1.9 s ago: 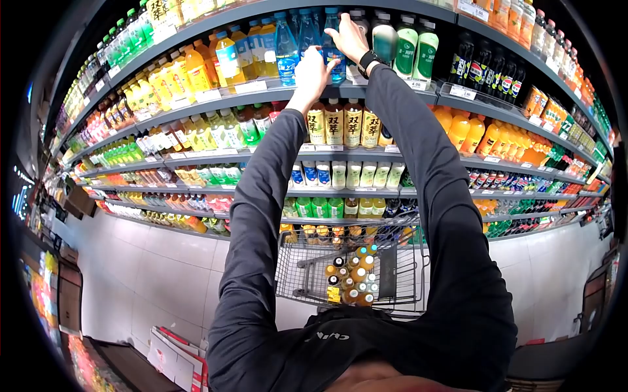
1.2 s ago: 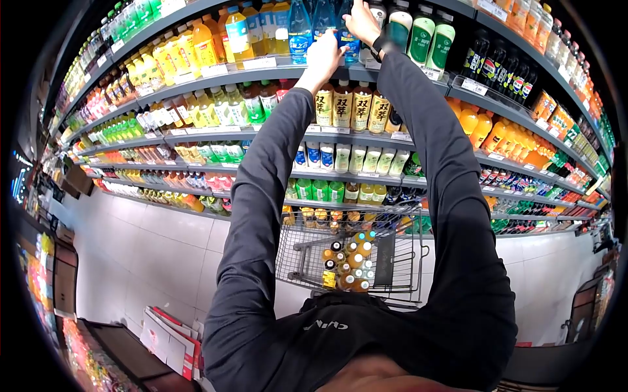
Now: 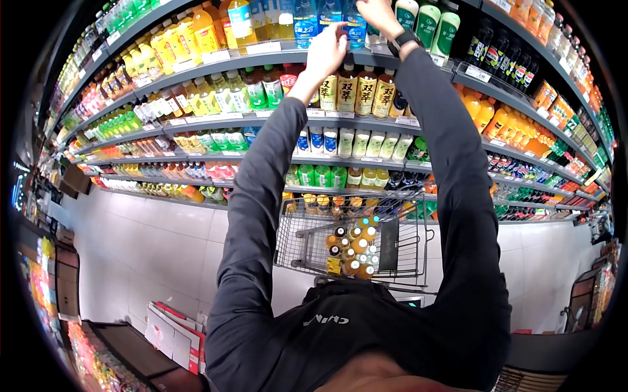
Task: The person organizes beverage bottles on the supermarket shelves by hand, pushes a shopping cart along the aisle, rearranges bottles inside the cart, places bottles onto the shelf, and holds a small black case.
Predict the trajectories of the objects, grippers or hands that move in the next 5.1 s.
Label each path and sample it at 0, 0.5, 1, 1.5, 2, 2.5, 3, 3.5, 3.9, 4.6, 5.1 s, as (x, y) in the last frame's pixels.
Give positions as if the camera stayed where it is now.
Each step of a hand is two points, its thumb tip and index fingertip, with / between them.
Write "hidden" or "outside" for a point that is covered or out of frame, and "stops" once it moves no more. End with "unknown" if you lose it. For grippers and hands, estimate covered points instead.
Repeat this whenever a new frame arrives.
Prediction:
blue soda bottle: (305, 22) (305, 22) (305, 22) (305, 22) (304, 21) (303, 25) (303, 22) (309, 18) (308, 7) stops
left hand: (346, 35)/(346, 24) (347, 250)/(347, 246) (344, 226)/(347, 226) outside outside outside outside outside outside outside outside
right hand: outside (370, 251)/(367, 246) (375, 237)/(371, 235) (384, 5)/(381, 5) outside outside outside outside outside outside outside

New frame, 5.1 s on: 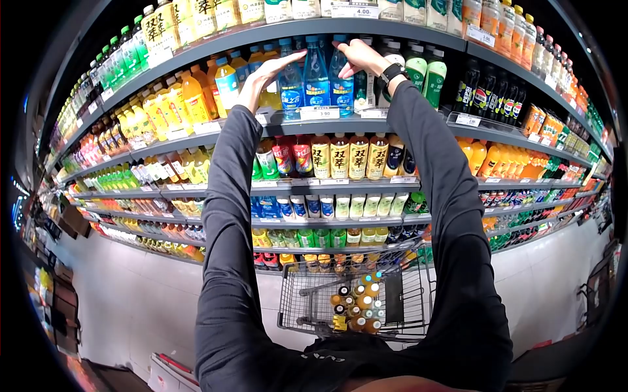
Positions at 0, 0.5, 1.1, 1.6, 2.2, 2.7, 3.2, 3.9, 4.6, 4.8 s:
white bottle with dark green label: (392, 59) (392, 59) (392, 59) (394, 84) (399, 87) (395, 86) (393, 84) stops
left hand: (296, 54)/(304, 50) (296, 57)/(301, 50) (298, 106)/(293, 91) (367, 60)/(362, 41) (377, 53)/(378, 49) (370, 49)/(363, 47) (372, 49)/(361, 47) (421, 59)/(410, 46) (420, 52)/(407, 51) (433, 86)/(433, 68)
right hand: (337, 45)/(337, 43) (337, 45)/(337, 42) (389, 73)/(384, 69) (406, 53)/(410, 47) (400, 48)/(403, 46) (397, 49)/(394, 47) (399, 51)/(394, 49) (439, 53)/(441, 57) (435, 55)/(436, 59) (458, 86)/(462, 79)

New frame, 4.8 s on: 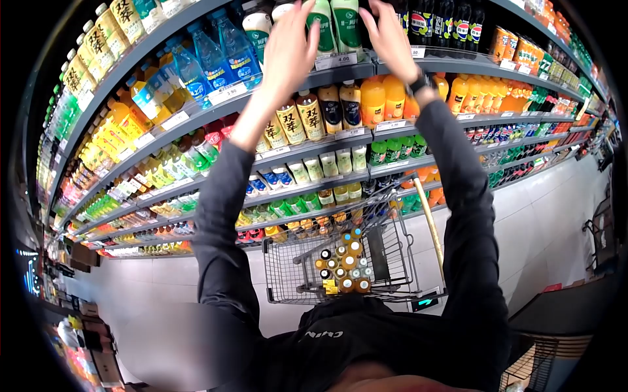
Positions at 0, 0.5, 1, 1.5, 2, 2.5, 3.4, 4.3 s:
left hand: (319, 24)/(312, 3) (325, 291)/(327, 293) (320, 303)/(326, 304) (321, 324)/(325, 324) (315, 332)/(319, 333) (318, 320)/(322, 319) (321, 321)/(326, 322) (442, 281)/(433, 274)
right hand: (366, 13)/(372, 4) (363, 266)/(362, 269) (375, 287)/(376, 288) (373, 300)/(372, 299) (386, 313)/(383, 312) (385, 311)/(383, 312) (391, 325)/(389, 321) (466, 314)/(460, 314)

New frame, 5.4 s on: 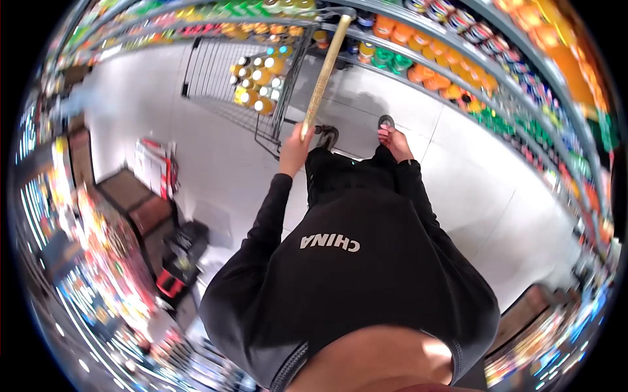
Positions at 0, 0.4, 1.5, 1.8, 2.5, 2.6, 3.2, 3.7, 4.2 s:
metal shopping cart: (257, 78) (263, 80) (255, 75) (242, 74) (221, 82) (219, 82) (212, 84) (204, 87) (201, 91)
left hand: (313, 127)/(306, 124) (316, 124)/(304, 134) (297, 128)/(296, 139) (274, 127)/(284, 138) (238, 132)/(249, 140) (234, 134)/(246, 142) (219, 137)/(232, 142) (209, 139)/(221, 146) (200, 139)/(212, 146)
right hand: (388, 127)/(381, 125) (416, 92)/(409, 94) (335, 34)/(331, 32) (312, 29)/(310, 27) (276, 33)/(270, 30) (272, 34)/(266, 32) (251, 38)/(247, 37) (238, 45)/(235, 44) (233, 44)/(228, 45)

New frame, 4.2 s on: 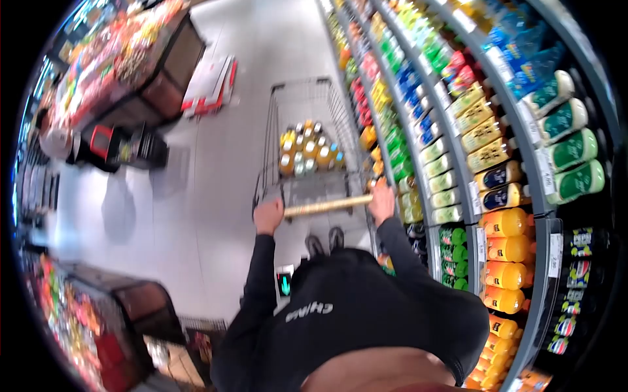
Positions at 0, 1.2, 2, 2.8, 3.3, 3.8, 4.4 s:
left hand: (279, 199)/(275, 210) (289, 193)/(287, 203) (217, 236)/(221, 236) (211, 156)/(215, 159) (257, 108)/(256, 113) (279, 96)/(278, 101) (297, 111)/(296, 113)
right hand: (375, 196)/(374, 192) (380, 186)/(380, 184) (256, 217)/(258, 221) (259, 165)/(258, 169) (265, 166)/(264, 169) (274, 133)/(273, 135) (297, 131)/(295, 131)

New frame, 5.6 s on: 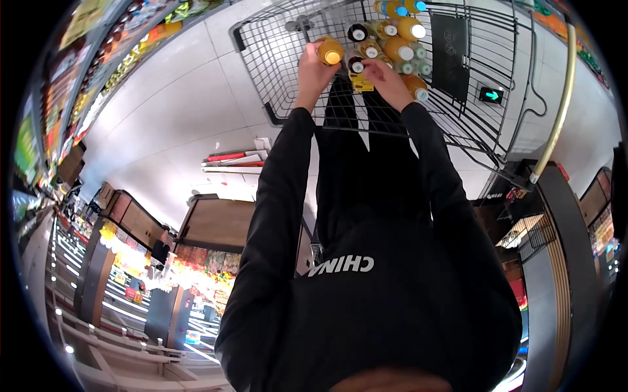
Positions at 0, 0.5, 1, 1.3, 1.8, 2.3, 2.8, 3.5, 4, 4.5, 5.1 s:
orange juice bottle with yellow cap: (330, 52) (360, 82) (443, 132) (445, 240) (576, 337) hidden hidden hidden hidden hidden hidden
left hand: (340, 61)/(323, 45) (387, 147)/(352, 96) outside/(492, 310) outside unknown
right hand: (364, 72)/(361, 64) (383, 110)/(359, 58) unknown

